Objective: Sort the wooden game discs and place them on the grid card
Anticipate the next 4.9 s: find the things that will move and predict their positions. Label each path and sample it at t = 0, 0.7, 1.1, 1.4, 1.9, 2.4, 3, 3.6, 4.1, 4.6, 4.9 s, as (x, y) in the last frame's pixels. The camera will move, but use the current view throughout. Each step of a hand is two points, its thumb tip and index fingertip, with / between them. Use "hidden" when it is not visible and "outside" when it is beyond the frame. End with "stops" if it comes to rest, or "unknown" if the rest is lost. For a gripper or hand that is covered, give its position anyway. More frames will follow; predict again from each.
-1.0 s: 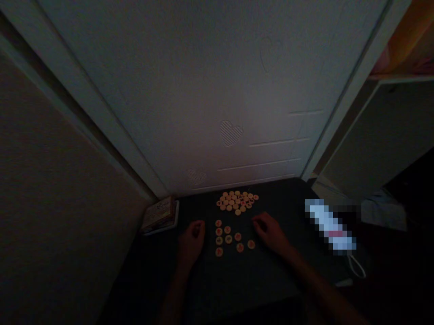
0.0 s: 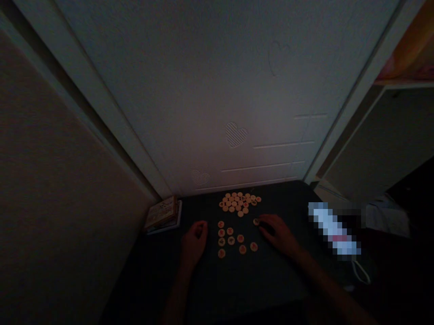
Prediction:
wooden disc with dark character: (256, 221) (262, 223) (264, 220) (265, 220) (262, 243) (249, 267) (238, 267) (234, 258) (233, 253) stops
left hand: (207, 225)/(207, 224) (207, 225)/(207, 224) (206, 225)/(206, 224) (206, 225)/(206, 224) (209, 235)/(208, 236) (251, 274)/(249, 264) (238, 273)/(239, 268) (232, 268)/(235, 264) (228, 269)/(233, 259) (231, 267)/(235, 256) (231, 267)/(236, 255)
right hand: (263, 231)/(259, 221) (263, 227)/(258, 218) (264, 222)/(262, 218) (265, 222)/(262, 219) (263, 243)/(259, 240) (250, 262)/(249, 264) (252, 260)/(248, 266) (274, 243)/(270, 245) stops

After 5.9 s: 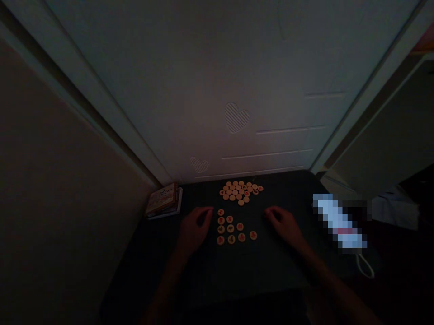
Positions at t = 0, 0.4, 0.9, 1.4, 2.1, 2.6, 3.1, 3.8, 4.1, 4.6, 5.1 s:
wooden disc with red character: (260, 188) (260, 188) (260, 188) (259, 188) (267, 186) (268, 187) (268, 205) (236, 253) (221, 258) (220, 253) (220, 252)
left hand: (211, 212)/(213, 209) (217, 187)/(219, 185) (221, 186)/(226, 182) (216, 195)/(219, 192) (218, 194)/(221, 193) (217, 194)/(219, 189) (218, 194)/(221, 192) stops
right hand: (268, 211)/(264, 214) (259, 186)/(257, 182) (257, 184)/(253, 181) (261, 193)/(258, 188) (264, 187)/(265, 183) (266, 187)/(266, 185) (266, 205)/(268, 204) (237, 259)/(235, 255) (221, 265)/(218, 260) (227, 266)/(217, 252) (230, 269)/(217, 251)

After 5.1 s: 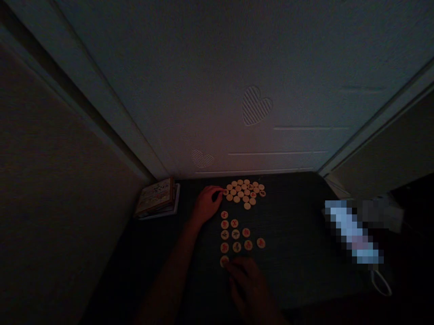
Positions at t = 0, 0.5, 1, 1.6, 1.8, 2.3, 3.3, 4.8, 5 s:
wooden disc with dark character: (261, 187) (261, 187) (261, 187) (261, 187) (261, 187) (263, 186) (276, 216) (276, 256) (276, 255)
right hand: (236, 282)/(223, 263) (236, 283)/(222, 263) (252, 268)/(244, 263) (266, 200)/(262, 191) (266, 203)/(262, 193) (266, 201)/(262, 186) (283, 216)/(276, 211) (277, 264)/(272, 248) (278, 263)/(272, 247)

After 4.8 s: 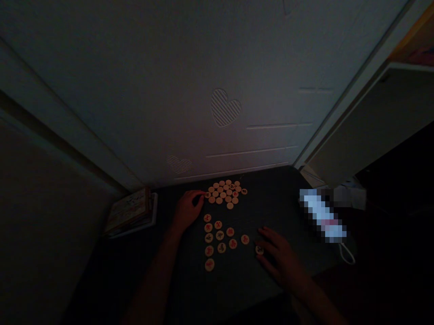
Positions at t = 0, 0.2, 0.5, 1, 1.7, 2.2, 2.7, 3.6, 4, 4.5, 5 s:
wooden disc with dark character: (244, 191) (244, 191) (244, 191) (244, 191) (244, 191) (244, 191) (244, 191) (244, 193) (248, 193) (248, 193) (258, 219)
right hand: (261, 258)/(255, 244) (262, 257)/(256, 242) (262, 257)/(258, 241) (262, 257)/(258, 244) (262, 257)/(258, 244) (262, 256)/(258, 243) (266, 247)/(262, 237) (245, 196)/(243, 191) (247, 196)/(245, 189) (248, 195)/(245, 193) (259, 219)/(256, 218)

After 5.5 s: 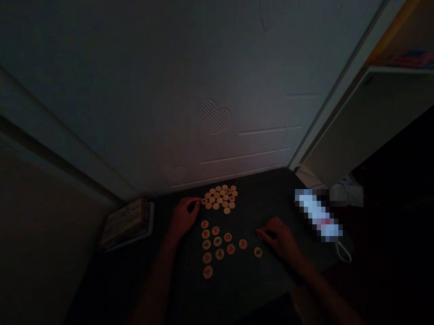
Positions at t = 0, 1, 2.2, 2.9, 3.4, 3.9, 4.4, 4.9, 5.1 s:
wooden disc with dark character: (203, 201) (203, 201) (195, 203) (213, 240) (260, 269) (271, 232) stops
left hand: (199, 202)/(201, 200) (199, 203)/(202, 200) (198, 204)/(199, 198) (214, 243)/(210, 238) (267, 276)/(260, 270) (249, 271)/(247, 265) (249, 273)/(249, 267) (251, 276)/(252, 270) (244, 277)/(245, 272)
right hand: (259, 231)/(260, 236) (265, 224)/(261, 225) (270, 220)/(265, 225) (274, 220)/(268, 222) (265, 273)/(259, 268) (274, 232)/(270, 228) (270, 233)/(268, 232) (274, 229)/(270, 226) (275, 228)/(271, 226)

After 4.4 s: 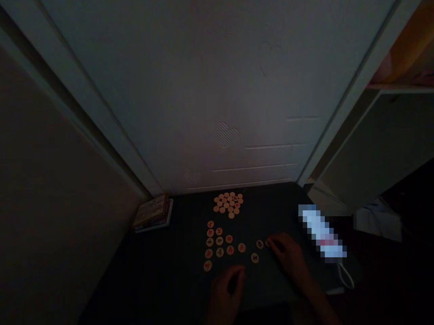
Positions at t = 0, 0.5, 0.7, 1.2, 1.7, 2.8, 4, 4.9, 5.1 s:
round wooden game disc: (216, 209) (216, 209) (216, 209) (216, 209) (214, 209) (207, 231) (237, 255) (241, 265) (241, 266)
left hand: (243, 274)/(245, 269) (245, 276)/(247, 272) (237, 273)/(239, 271) (213, 207)/(214, 203) (213, 213)/(216, 208) (210, 230)/(208, 228) (240, 252)/(238, 255) (245, 263)/(245, 266) (247, 265)/(245, 266)
right hand: (269, 242)/(268, 242) (273, 238)/(270, 236) (274, 238)/(271, 236) (278, 235)/(277, 234) (285, 240)/(286, 240) (280, 237)/(278, 237) unknown

